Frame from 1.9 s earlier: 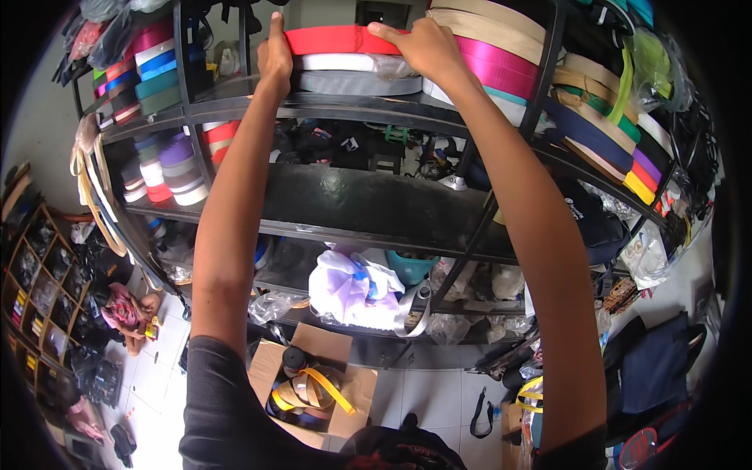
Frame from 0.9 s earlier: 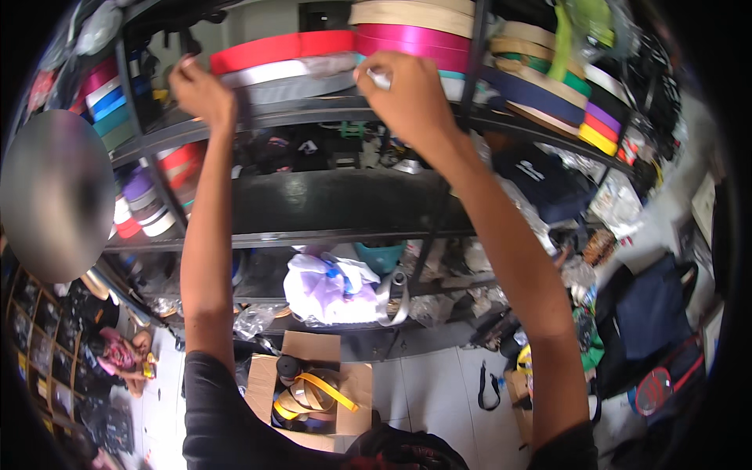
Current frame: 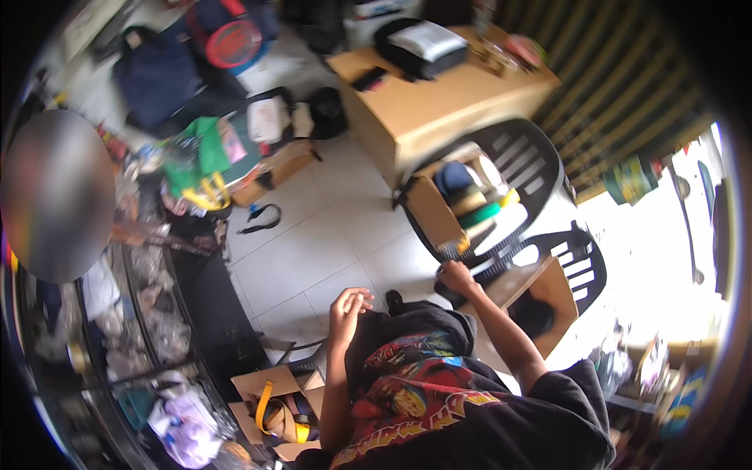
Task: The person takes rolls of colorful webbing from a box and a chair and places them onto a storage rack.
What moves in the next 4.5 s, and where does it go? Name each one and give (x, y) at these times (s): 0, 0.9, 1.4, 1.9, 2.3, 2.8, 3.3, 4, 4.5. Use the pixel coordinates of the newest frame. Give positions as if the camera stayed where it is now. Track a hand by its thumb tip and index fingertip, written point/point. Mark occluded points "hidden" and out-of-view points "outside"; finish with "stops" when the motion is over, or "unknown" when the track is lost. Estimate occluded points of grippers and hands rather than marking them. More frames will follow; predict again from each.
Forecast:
pinkish-beige webbing roll: hidden (493, 317) (493, 317) (482, 321) (481, 321) (488, 313) (528, 327) (532, 350) (402, 392)
left hand: (360, 296)/(366, 293) (486, 345)/(485, 348) (484, 329)/(479, 328) (455, 321)/(442, 318) (453, 318)/(444, 318) (459, 313)/(453, 315) (504, 307)/(497, 311) (499, 340)/(495, 350) (356, 443)/(341, 417)
right hand: (438, 276)/(441, 276) (499, 357)/(500, 354) (498, 354)/(496, 352) (499, 328)/(503, 326) (496, 322)/(499, 321) (500, 321)/(509, 320) (539, 332)/(541, 331) (555, 351)/(543, 347) (457, 360)/(434, 339)

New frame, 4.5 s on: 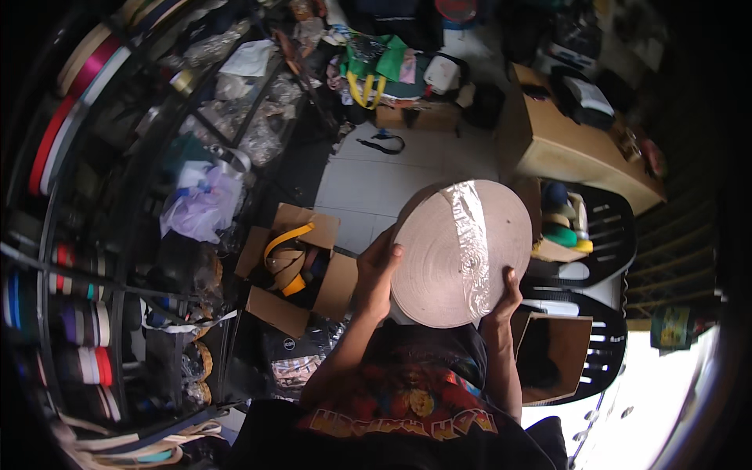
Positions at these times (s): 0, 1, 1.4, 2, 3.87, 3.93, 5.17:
pinkish-beige webbing roll: (461, 253) (212, 138) (128, 152) (37, 128) (43, 134) (43, 134) hidden
left hand: (400, 248)/(399, 228) (257, 178)/(223, 203) (142, 184)/(131, 211) unknown
right hand: (512, 272)/(499, 253) (271, 94)/(245, 110) (166, 112)/(166, 105) (47, 91)/(51, 97) (332, 212)/(339, 211) (367, 220)/(370, 220) (503, 336)/(504, 337)

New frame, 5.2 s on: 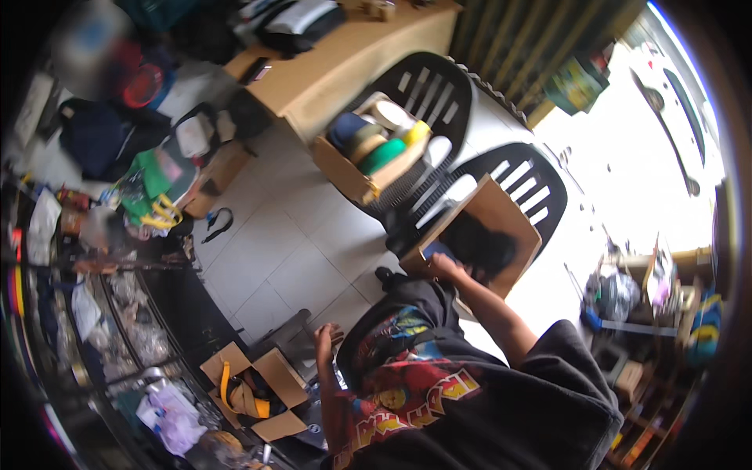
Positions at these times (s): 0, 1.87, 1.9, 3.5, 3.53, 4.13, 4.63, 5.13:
navy blue webbing roll: (434, 250) (428, 268) (428, 267) (474, 251) (467, 253) (255, 229) (145, 260) (102, 223)
left hand: (327, 324)/(334, 324) (430, 283)/(428, 281) (428, 282)/(425, 279) (439, 226)/(458, 230) (429, 226)/(451, 231) (190, 274)/(210, 226) (144, 331)/(158, 284) (102, 305)/(105, 269)
right hand: (426, 272)/(429, 270) (434, 274)/(453, 267) (434, 275)/(452, 268) (484, 273)/(493, 261) (480, 276)/(490, 261) (310, 276)/(331, 197) (170, 316)/(184, 224) (102, 188)/(111, 137)

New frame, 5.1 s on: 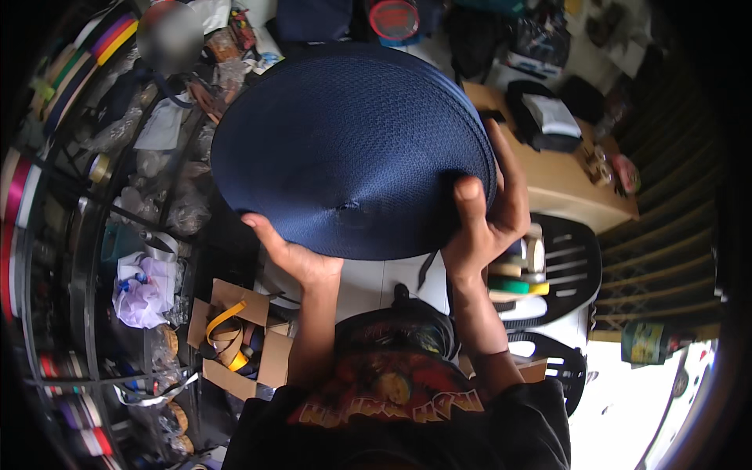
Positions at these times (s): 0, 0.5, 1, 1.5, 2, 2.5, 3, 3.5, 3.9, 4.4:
navy blue webbing roll: (353, 155) (267, 128) (146, 227) (107, 248) (63, 286) (38, 268) (33, 237) (34, 262) (36, 263) (40, 292)
left hand: (240, 220)/(267, 169) (187, 264)/(190, 212) (129, 345)/(126, 299) (89, 363)/(82, 336) (56, 350)/(60, 328) (27, 330)/(24, 316) unknown
right hand: (462, 181)/(492, 124) (350, 93)/(377, 49) (124, 245)/(134, 152) (86, 253)/(89, 195) (44, 268)/(45, 213) (26, 215)/(26, 192) (21, 204)/(23, 177) (22, 195)/(21, 194) (28, 206)/(26, 198) (18, 240)/(18, 232)

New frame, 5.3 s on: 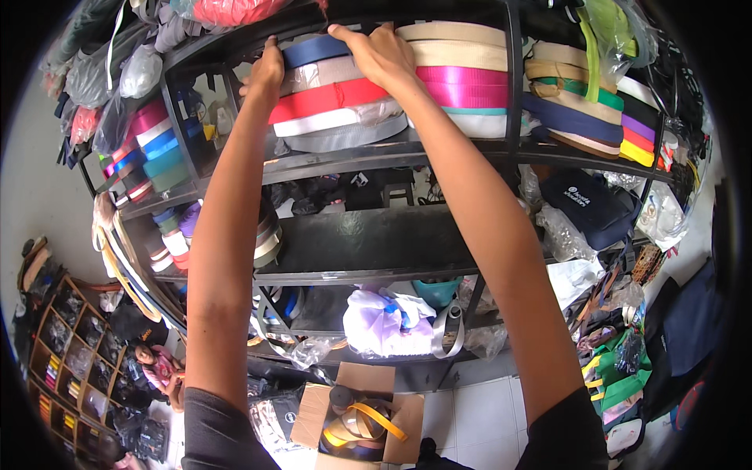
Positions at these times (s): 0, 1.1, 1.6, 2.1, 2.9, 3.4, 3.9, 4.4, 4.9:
navy blue webbing roll: (317, 51) (342, 47) (342, 47) hidden hidden hidden hidden hidden hidden
left hand: (270, 37)/(263, 59) (391, 426)/(394, 424) outside outside (307, 466)/(309, 461) outside outside outside outside
right hand: (335, 31)/(378, 43) (405, 453)/(406, 446) outside outside outside outside outside unknown

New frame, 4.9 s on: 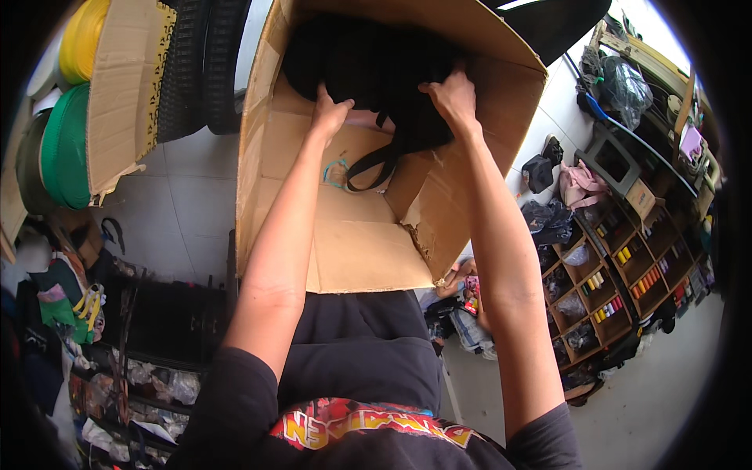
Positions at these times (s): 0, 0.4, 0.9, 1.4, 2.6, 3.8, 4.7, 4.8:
black webbing roll: (423, 94) (422, 162) (410, 433) outside outside outside outside outside
left hand: (354, 99)/(323, 82) (370, 114)/(357, 92) outside outside outside outside outside outside
right hand: (424, 84)/(451, 68) (439, 197)/(466, 167) (443, 457)/outside outside unknown

